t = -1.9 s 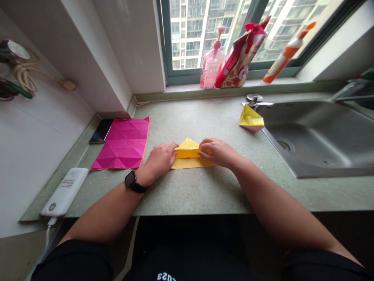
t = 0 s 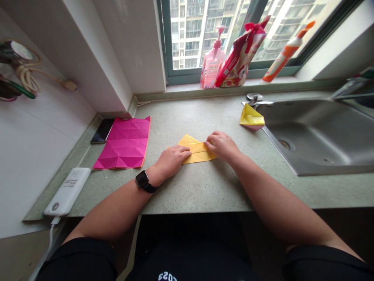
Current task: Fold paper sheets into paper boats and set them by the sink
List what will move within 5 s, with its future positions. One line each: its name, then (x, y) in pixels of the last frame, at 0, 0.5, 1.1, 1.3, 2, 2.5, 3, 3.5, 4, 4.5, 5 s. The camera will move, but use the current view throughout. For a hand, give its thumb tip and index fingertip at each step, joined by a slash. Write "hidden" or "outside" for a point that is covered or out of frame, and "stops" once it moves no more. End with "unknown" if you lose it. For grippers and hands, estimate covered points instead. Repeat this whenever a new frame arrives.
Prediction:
golden yellow folded paper: (195, 150) (195, 148) (194, 148) (196, 149) (195, 148) (188, 148) (184, 151) (189, 147) (191, 148) (192, 150) (194, 150)
left hand: (186, 157)/(192, 156) (190, 161)/(195, 155) (191, 162)/(194, 155) (190, 163)/(194, 155) (190, 162)/(193, 156) (185, 159)/(185, 158) (173, 157)/(167, 160) (192, 165)/(191, 157) (191, 162)/(187, 159) (178, 159)/(173, 163) (178, 155)/(173, 160)
right hand: (205, 142)/(206, 145) (201, 141)/(200, 141) (198, 148)/(201, 134) (204, 148)/(208, 133) (202, 142)/(197, 142) (193, 153)/(189, 155) (193, 154)/(190, 156) (195, 155)/(192, 158) (201, 152)/(202, 157) (214, 150)/(217, 157) (213, 146)/(213, 147)

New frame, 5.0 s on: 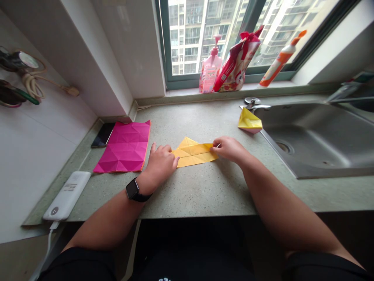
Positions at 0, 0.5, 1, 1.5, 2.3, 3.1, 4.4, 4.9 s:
golden yellow folded paper: (193, 153) (200, 141) (201, 149) (191, 152) (191, 148) (189, 151) (190, 149) (191, 148)
left hand: (178, 158)/(173, 164) (177, 151)/(177, 145) (188, 159)/(186, 144) (179, 153)/(181, 155) (179, 155)/(180, 156) (174, 151)/(179, 148) (171, 152)/(182, 148) (185, 162)/(191, 159)
right hand: (212, 149)/(212, 150) (217, 128)/(220, 126) (199, 148)/(191, 142) (198, 156)/(192, 152) (202, 155)/(199, 157) (202, 153)/(204, 158) (206, 146)/(208, 149) (201, 148)/(199, 142)

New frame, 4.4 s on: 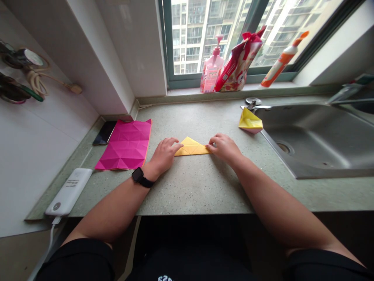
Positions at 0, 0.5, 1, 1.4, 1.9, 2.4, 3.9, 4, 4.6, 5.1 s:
golden yellow folded paper: (191, 148) (192, 147) (190, 146) (192, 147) (192, 147) (189, 145) (185, 148) (186, 147) (184, 143) (174, 141)
left hand: (172, 150)/(183, 147) (186, 160)/(192, 158) (188, 161)/(193, 158) (186, 162)/(192, 159) (186, 163)/(191, 159) (187, 162)/(192, 157) (170, 149)/(175, 147) (172, 151)/(178, 151) (177, 154)/(178, 156) (189, 158)/(187, 159)
right hand: (207, 146)/(209, 148) (201, 147)/(199, 141) (195, 152)/(193, 142) (204, 152)/(204, 137) (213, 140)/(211, 132) (193, 156)/(189, 158) (196, 156)/(190, 155) (198, 155)/(190, 153) (196, 152)/(190, 146) (191, 157)/(190, 160)

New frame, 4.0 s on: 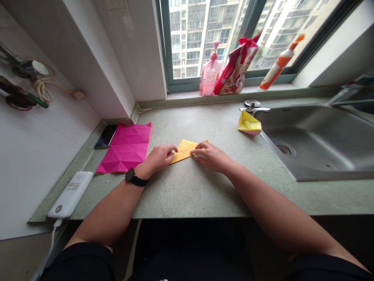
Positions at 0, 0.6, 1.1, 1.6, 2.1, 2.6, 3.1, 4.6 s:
golden yellow folded paper: (185, 150) (184, 146) (173, 144) (178, 155) (185, 159) stops
left hand: (172, 154)/(178, 154) (176, 157)/(177, 159) (188, 161)/(186, 162) (186, 165)/(190, 163) (185, 165)/(186, 165) (186, 166)/(187, 169) (186, 166)/(189, 166) (187, 168)/(190, 169)
right hand: (197, 158)/(190, 155) (195, 155)/(189, 148) (191, 160)/(189, 162) (196, 159)/(193, 161) (198, 161)/(194, 163) (197, 159)/(195, 162) (193, 156)/(195, 159) (197, 158)/(197, 143)

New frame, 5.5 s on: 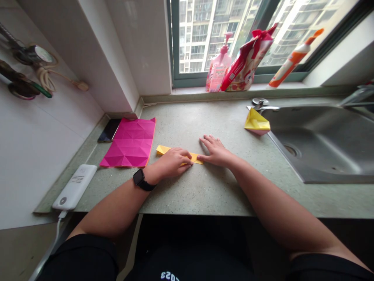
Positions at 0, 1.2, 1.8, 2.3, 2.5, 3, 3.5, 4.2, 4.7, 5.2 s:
golden yellow folded paper: (190, 156) (187, 154) (192, 149) stops
left hand: (191, 166)/(193, 167) (179, 154)/(178, 155) (189, 172)/(190, 161) (188, 163)/(186, 164) (188, 161)/(187, 163) (186, 159)/(182, 161) (185, 160)/(185, 157) (178, 163)/(184, 167) (174, 161)/(183, 167) (174, 161)/(179, 167)
right hand: (196, 158)/(198, 140) (195, 162)/(190, 162) (200, 155)/(195, 156) (201, 152)/(197, 153) (196, 159)/(190, 158) (196, 162)/(188, 160) (194, 164)/(188, 164) (193, 165)/(189, 165) (190, 165)/(187, 164) (194, 162)/(194, 163)

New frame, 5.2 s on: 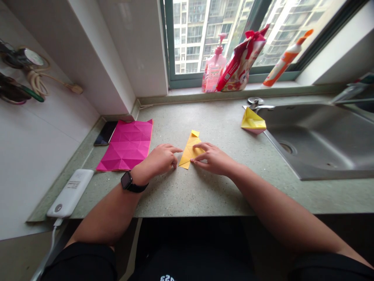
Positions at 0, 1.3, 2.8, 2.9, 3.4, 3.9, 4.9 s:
golden yellow folded paper: (191, 149) (192, 146) (196, 143) (195, 144) stops
left hand: (172, 162)/(177, 169) (185, 162)/(183, 149) (190, 160)/(189, 147) (189, 163)/(189, 154) (184, 160)/(184, 162) (186, 160)/(185, 162) (186, 163)/(190, 167)
right hand: (192, 163)/(192, 164) (201, 144)/(200, 141) (195, 153)/(190, 154) (192, 157)/(188, 158) (194, 160)/(189, 159) (194, 161)/(190, 163) (193, 164)/(189, 165)

